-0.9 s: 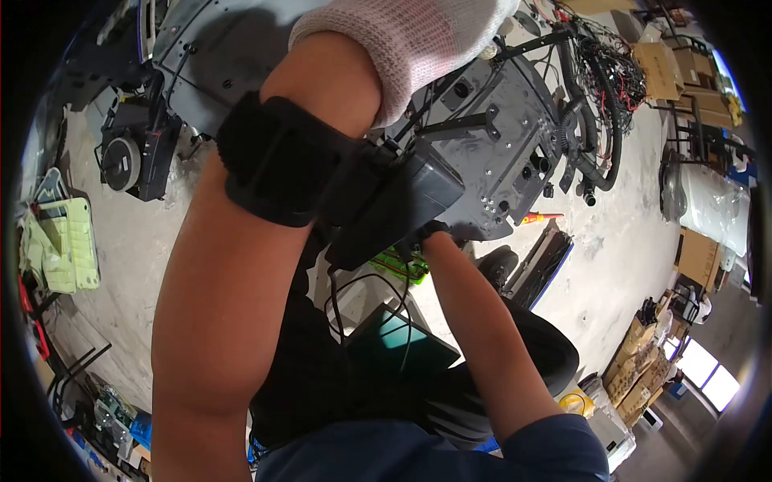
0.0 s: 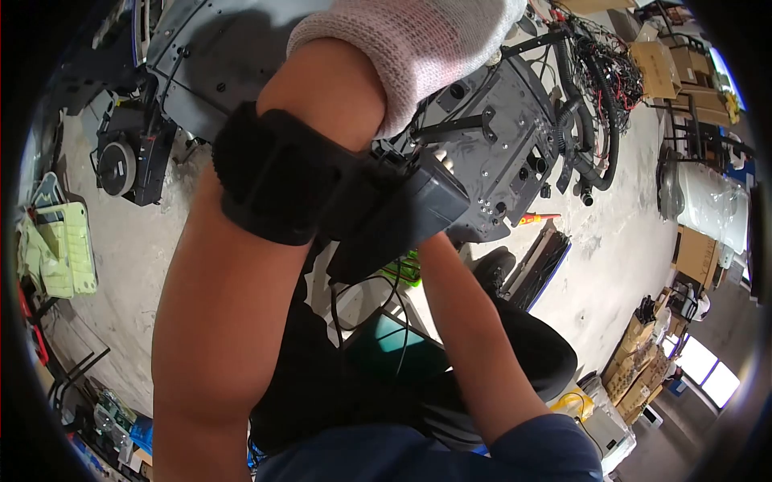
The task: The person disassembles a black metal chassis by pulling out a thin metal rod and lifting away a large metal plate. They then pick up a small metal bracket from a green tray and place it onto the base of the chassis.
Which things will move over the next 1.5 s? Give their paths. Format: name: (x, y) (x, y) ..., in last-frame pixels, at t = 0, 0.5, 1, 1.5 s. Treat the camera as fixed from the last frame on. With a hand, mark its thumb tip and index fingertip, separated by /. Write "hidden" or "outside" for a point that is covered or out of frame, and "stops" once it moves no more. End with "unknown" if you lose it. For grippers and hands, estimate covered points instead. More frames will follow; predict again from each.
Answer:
black-handled hand tool: hidden (417, 154) (415, 144) (437, 147)
left hand: (497, 26)/(508, 22) (502, 105)/(480, 74) (498, 120)/(483, 107) (492, 114)/(483, 102)
right hand: (409, 171)/(434, 157) (407, 174)/(448, 148) (410, 162)/(437, 137) (432, 154)/(431, 156)

